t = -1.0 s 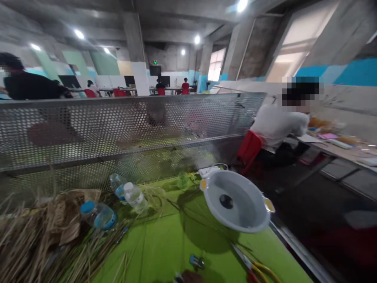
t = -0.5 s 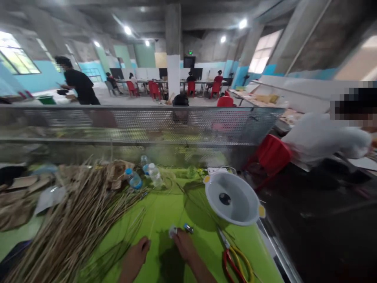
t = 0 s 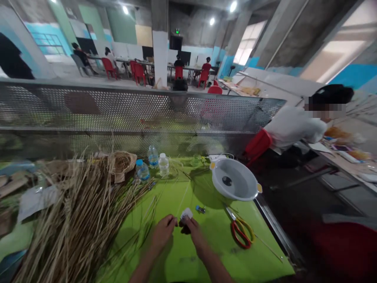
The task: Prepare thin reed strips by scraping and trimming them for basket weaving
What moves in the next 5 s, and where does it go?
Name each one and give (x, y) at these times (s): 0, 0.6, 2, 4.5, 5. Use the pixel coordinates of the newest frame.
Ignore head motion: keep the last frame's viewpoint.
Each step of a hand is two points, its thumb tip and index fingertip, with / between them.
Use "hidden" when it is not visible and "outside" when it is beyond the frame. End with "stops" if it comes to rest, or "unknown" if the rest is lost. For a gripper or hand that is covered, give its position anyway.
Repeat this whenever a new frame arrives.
thin reed strip: (178, 206) (183, 201) (174, 226) (180, 224) (180, 228)
right hand: (186, 215)/(181, 222) (181, 213)/(177, 221) (179, 214)/(179, 222) (181, 215)/(180, 224) (189, 210)/(186, 216)

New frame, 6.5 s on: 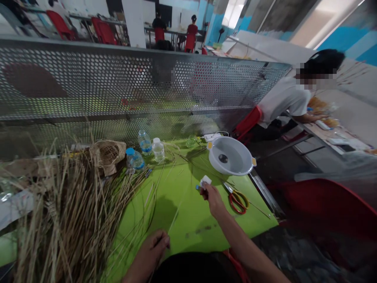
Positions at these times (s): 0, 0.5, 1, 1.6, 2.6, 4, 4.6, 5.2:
small white scraping pad: (206, 182) (182, 208) (187, 199) (182, 208) (188, 201) (184, 205) (205, 190) (207, 206)
thin reed strip: (176, 214) (175, 221) (179, 217) (178, 220) (182, 219) (181, 217) (166, 205) (182, 191)
left hand: (171, 234)/(167, 247) (175, 221)/(172, 229) (178, 228)/(172, 237) (180, 227)/(174, 235) (180, 232)/(173, 241) (178, 232)/(174, 241) (166, 216)/(166, 223) (185, 199)/(186, 203)
right hand: (203, 183)/(201, 191) (180, 211)/(179, 221) (185, 203)/(183, 211) (181, 208)/(180, 217) (187, 202)/(185, 210) (182, 206)/(181, 214) (204, 192)/(202, 200) (206, 206)/(204, 214)

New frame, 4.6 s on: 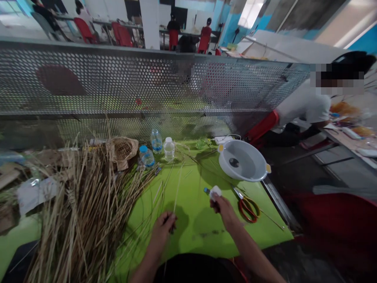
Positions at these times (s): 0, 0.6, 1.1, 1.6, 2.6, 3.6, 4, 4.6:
small white scraping pad: (215, 193) (216, 209) (216, 214) (213, 215) (212, 218) stops
thin reed strip: (176, 203) (193, 189) (190, 197) stops
left hand: (175, 214)/(175, 220) (194, 200)/(194, 203) (178, 202)/(178, 204) (161, 199)/(163, 198) (154, 205)/(155, 206) (119, 196)/(117, 190) (152, 214)/(152, 209) (151, 211)/(151, 212)
right hand: (214, 194)/(212, 202) (215, 209)/(213, 217) (214, 213)/(212, 223) (211, 215)/(209, 224) (210, 218)/(208, 228) stops

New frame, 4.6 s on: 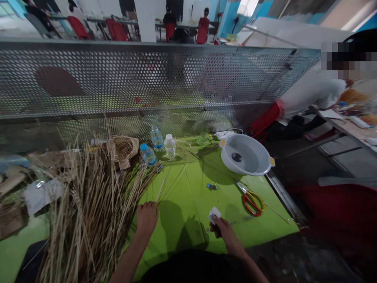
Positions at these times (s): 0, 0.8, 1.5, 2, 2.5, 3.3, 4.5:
small white scraping pad: (214, 215) (213, 215) (214, 216) (213, 214) (199, 205) (198, 212) (223, 170)
thin reed strip: (168, 191) (167, 191) (166, 188) (168, 183) (190, 200) (201, 204) (198, 209)
left hand: (154, 208)/(155, 209) (154, 206)/(156, 204) (154, 200)/(155, 201) (162, 197)/(164, 192) (189, 208)/(187, 215) (199, 223)/(196, 230) (178, 239)/(173, 246)
right hand: (212, 215)/(211, 225) (211, 216)/(210, 226) (212, 216)/(211, 226) (210, 214)/(209, 225) (197, 206)/(194, 215) (197, 214)/(196, 223) (221, 170)/(220, 176)

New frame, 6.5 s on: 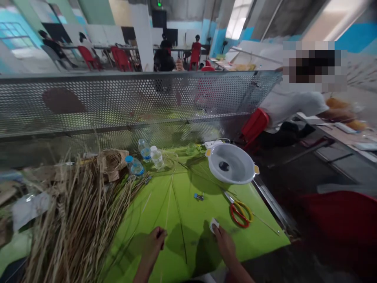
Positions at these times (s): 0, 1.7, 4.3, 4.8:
thin reed strip: (167, 214) (162, 229) hidden hidden
dark-framed eyeglasses: hidden hidden (80, 242) outside
left hand: (169, 229)/(165, 238) (164, 232)/(163, 237) outside/(57, 279) outside

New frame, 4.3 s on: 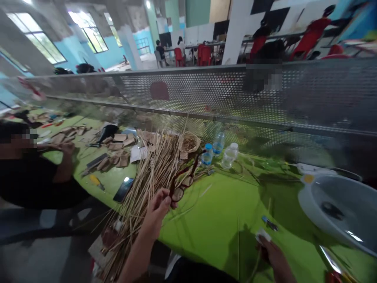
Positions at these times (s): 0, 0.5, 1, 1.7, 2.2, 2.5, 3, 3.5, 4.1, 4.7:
small white scraping pad: hidden hidden (255, 224) (242, 219) (238, 223) (239, 238) (231, 235) (254, 274) (243, 227) (284, 218)
thin reed strip: hidden hidden hidden (235, 203) (244, 234) (237, 231) (225, 217) (197, 185) (251, 220) (251, 236)
dark-framed eyeglasses: (184, 184) (121, 182) (132, 177) stops
left hand: (171, 196)/(171, 198) (124, 187)/(123, 190) (148, 178)/(147, 174) (229, 170)/(226, 174) (218, 169)/(215, 171) (208, 163)/(205, 166) (224, 198)/(223, 207) (196, 175)/(193, 181) (238, 241)/(232, 249) (234, 252)/(221, 258)

